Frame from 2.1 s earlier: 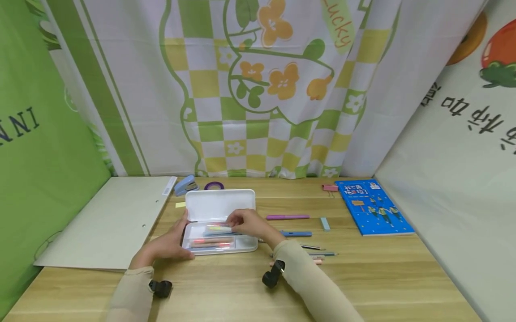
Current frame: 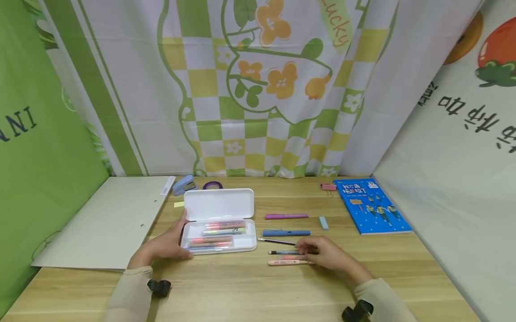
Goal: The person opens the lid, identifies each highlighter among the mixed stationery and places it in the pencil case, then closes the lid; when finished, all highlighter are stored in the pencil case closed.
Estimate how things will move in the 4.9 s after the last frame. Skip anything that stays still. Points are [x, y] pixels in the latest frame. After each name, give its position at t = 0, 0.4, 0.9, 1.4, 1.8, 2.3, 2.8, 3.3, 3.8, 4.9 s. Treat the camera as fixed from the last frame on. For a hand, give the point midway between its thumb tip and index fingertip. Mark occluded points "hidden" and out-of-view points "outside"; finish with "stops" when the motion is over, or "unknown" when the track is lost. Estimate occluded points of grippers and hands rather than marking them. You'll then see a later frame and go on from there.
coral highlighter with clear cap: [298, 257] [297, 257] [249, 226] [226, 221] stops
pale pink highlighter: [293, 262] [293, 262] [293, 262] [293, 262] [293, 262] [293, 262] [293, 262] [293, 262] [291, 263] [217, 225]
right hand: [302, 252] [301, 250] [260, 222] [232, 216] [231, 217] [239, 213] [276, 223] [298, 255] [297, 260] [226, 222]

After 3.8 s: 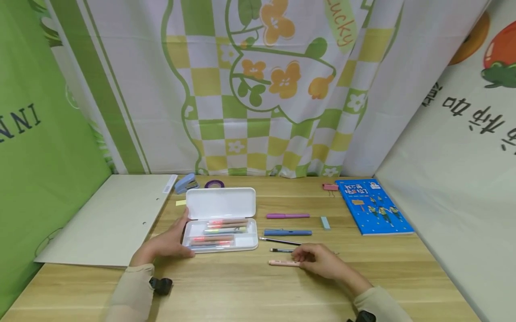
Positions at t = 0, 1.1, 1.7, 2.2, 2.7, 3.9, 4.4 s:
white pencil case: [220, 222] [220, 222] [220, 222] [220, 222] [220, 222] [220, 233] [220, 234]
pale pink highlighter: [293, 263] [219, 224] [223, 221] [227, 222] [227, 222] hidden hidden
right hand: [298, 260] [227, 221] [232, 220] [250, 205] [264, 197] [249, 228] [250, 229]

